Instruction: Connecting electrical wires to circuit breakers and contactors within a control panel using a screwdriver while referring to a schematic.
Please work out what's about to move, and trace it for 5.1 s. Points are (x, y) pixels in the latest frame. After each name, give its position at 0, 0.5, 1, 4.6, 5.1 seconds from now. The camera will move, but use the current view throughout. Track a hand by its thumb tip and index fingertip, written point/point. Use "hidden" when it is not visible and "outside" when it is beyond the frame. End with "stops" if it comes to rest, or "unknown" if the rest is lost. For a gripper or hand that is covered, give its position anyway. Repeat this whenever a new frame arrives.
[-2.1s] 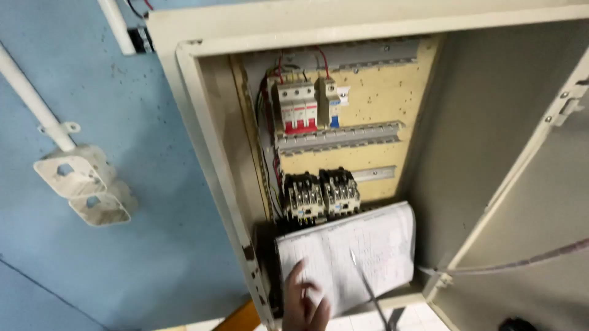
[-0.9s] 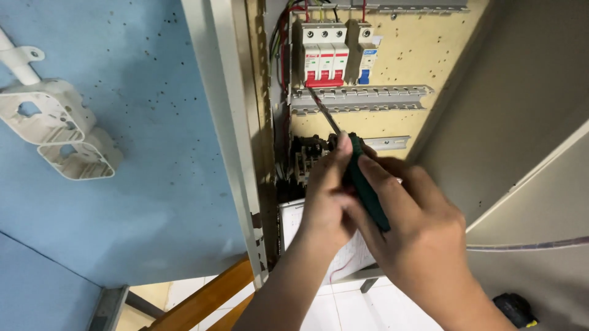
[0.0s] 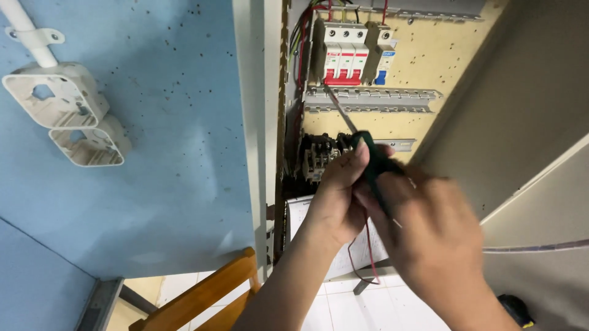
green-handled screwdriver: (360, 140) (386, 208) (354, 210) hidden hidden
short red wire: (352, 257) (373, 290) (351, 314) hidden outside
left hand: (364, 148)/(390, 155) (397, 228)/(394, 234) (359, 219)/(355, 237) unknown
right hand: (367, 195)/(388, 175) (407, 282)/(440, 262) (363, 263)/(386, 251) (363, 317)/(355, 318) (385, 322)/(373, 328)

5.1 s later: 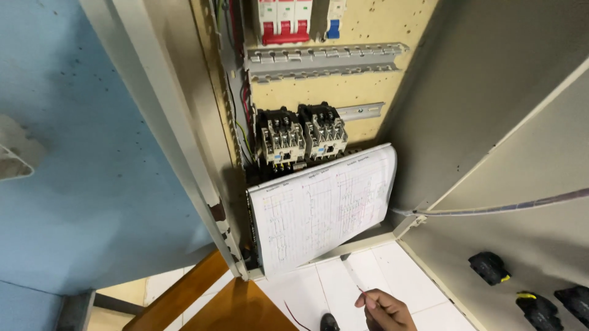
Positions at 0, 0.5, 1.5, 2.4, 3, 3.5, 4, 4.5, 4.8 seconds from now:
short red wire: (302, 325) (317, 284) (340, 273) (324, 284) (321, 280) (311, 250) (292, 174) (284, 191) (282, 190)
right hand: (366, 299)/(355, 307) (332, 271)/(323, 283) (337, 246)/(337, 250) (355, 235)/(346, 246) (360, 219)/(351, 226) (288, 141)/(289, 135) (258, 68)/(257, 65) (301, 191)/(296, 195) (278, 78)/(277, 74)

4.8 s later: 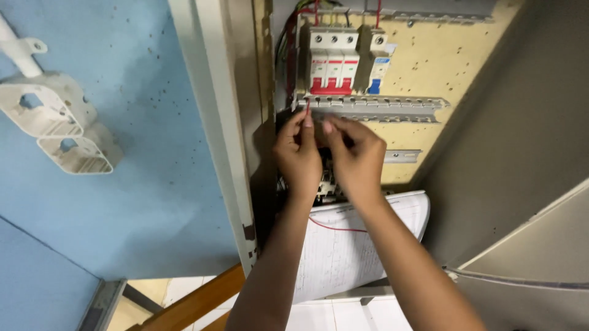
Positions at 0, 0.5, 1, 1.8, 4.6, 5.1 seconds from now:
short red wire: (314, 222) (315, 221) (313, 220) (312, 219) (321, 222) (327, 230)
left hand: (309, 117)/(308, 111) (308, 116)/(308, 107) (307, 117)/(309, 107) (306, 114)/(307, 106) (314, 98)/(314, 98) (311, 102)/(316, 105)
right hand: (326, 124)/(325, 120) (311, 106)/(308, 102) (313, 101)/(308, 97) (308, 100)/(307, 97) unknown

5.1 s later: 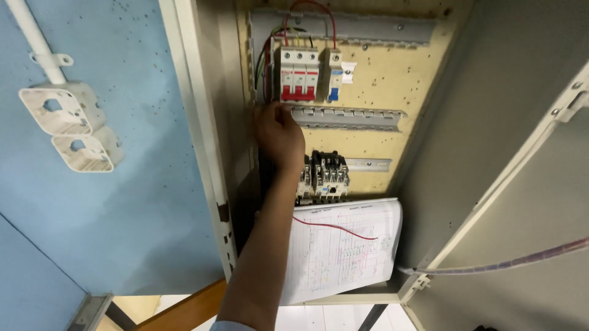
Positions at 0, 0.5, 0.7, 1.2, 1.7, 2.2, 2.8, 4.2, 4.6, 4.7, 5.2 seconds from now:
short red wire: (296, 219) (299, 215) (298, 215) (320, 211) (325, 207) (325, 213) (287, 204) (282, 217) (282, 219) stops
left hand: (283, 106)/(287, 109) (290, 107)/(289, 106) (292, 108)/(292, 107) (280, 102)/(294, 103) (262, 114)/(287, 102) (274, 104)/(287, 105) (284, 97)/(276, 112) (290, 103)/(279, 105) (290, 109)/(280, 108) stops

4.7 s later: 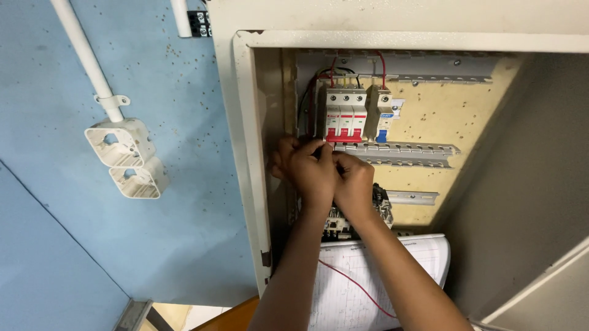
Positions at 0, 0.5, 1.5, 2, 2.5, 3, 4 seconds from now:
short red wire: (321, 262) (319, 265) (318, 268) (312, 281) (308, 289) (306, 298) (315, 309)
left hand: (331, 145)/(320, 145) (330, 146)/(324, 144) (326, 152)/(323, 148) (322, 172)/(327, 172) (321, 184)/(328, 184) (333, 190)/(340, 194) (325, 147)/(326, 145)
right hand: (327, 157)/(323, 162) (328, 155)/(322, 159) (328, 159)/(321, 162) (327, 163)/(326, 162) (347, 164)/(345, 175) (344, 189)/(345, 191) (353, 152)/(350, 164)

